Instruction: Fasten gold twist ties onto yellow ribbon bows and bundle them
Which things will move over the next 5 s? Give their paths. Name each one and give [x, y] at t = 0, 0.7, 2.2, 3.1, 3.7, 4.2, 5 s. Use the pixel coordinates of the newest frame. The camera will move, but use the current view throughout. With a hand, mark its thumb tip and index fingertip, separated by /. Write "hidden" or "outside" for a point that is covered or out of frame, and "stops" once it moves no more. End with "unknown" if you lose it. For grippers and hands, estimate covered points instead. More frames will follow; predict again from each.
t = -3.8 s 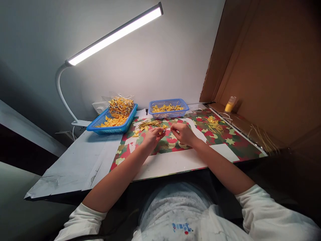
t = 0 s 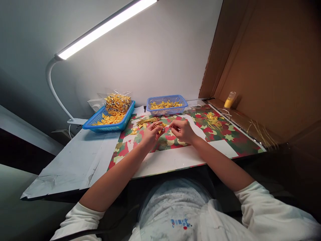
red and black thread snips: [172, 128] [172, 128] [188, 132] stops
left hand: [163, 127]/[161, 123] [164, 128]/[160, 124] [165, 132]/[161, 128] [167, 131]/[160, 129] [167, 130]/[161, 128] [169, 132]/[163, 129] [169, 130]/[162, 128]
right hand: [173, 128]/[171, 131] [172, 128]/[171, 131] [167, 133]/[168, 133] stops

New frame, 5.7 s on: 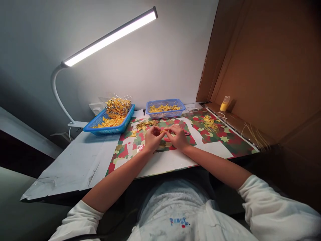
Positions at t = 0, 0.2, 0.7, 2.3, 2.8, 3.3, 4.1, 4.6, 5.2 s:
long yellow thread: hidden hidden hidden [237, 99] [250, 106] [228, 116] hidden hidden hidden

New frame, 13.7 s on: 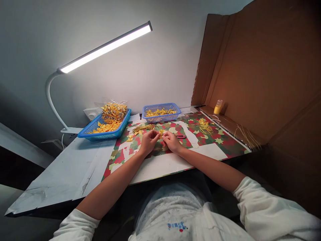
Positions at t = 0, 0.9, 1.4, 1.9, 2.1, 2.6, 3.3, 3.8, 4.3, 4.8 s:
left hand: [161, 134]/[159, 136] [162, 136]/[161, 138] [163, 134]/[160, 135] [161, 135]/[160, 137] [161, 136]/[161, 138] [159, 133]/[159, 135] [159, 133]/[159, 135] [151, 129]/[158, 134] [160, 135]/[159, 135] [160, 133]/[157, 137]

